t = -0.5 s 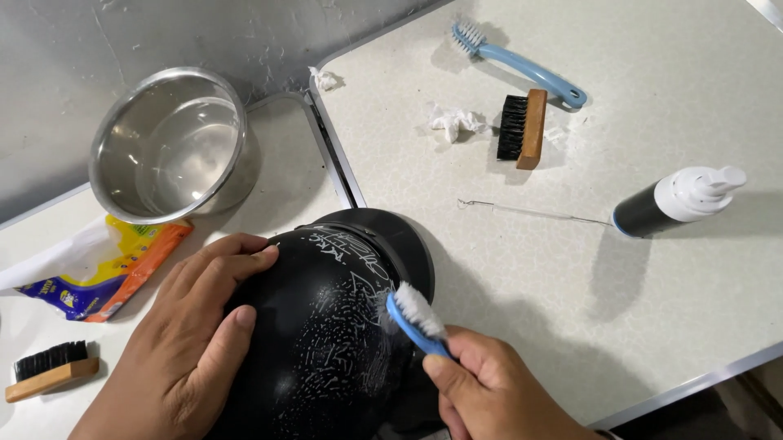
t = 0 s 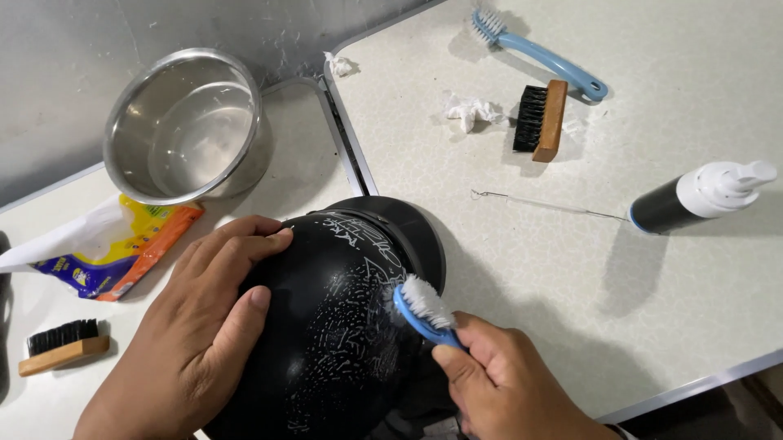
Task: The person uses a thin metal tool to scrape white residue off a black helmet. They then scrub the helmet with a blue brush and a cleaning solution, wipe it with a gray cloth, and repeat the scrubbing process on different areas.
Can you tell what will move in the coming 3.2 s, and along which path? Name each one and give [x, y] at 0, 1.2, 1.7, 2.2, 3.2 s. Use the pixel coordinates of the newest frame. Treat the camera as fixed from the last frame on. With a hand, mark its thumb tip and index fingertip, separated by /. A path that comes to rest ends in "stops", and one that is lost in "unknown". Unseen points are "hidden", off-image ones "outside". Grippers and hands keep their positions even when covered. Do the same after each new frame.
blue brush with white bristles: [427, 315] [423, 320] [423, 300] [432, 300] [413, 334]
right hand: [430, 362]/[406, 350] [431, 360]/[411, 346] [433, 347]/[425, 356] [436, 346]/[420, 343] [431, 363]/[438, 380]

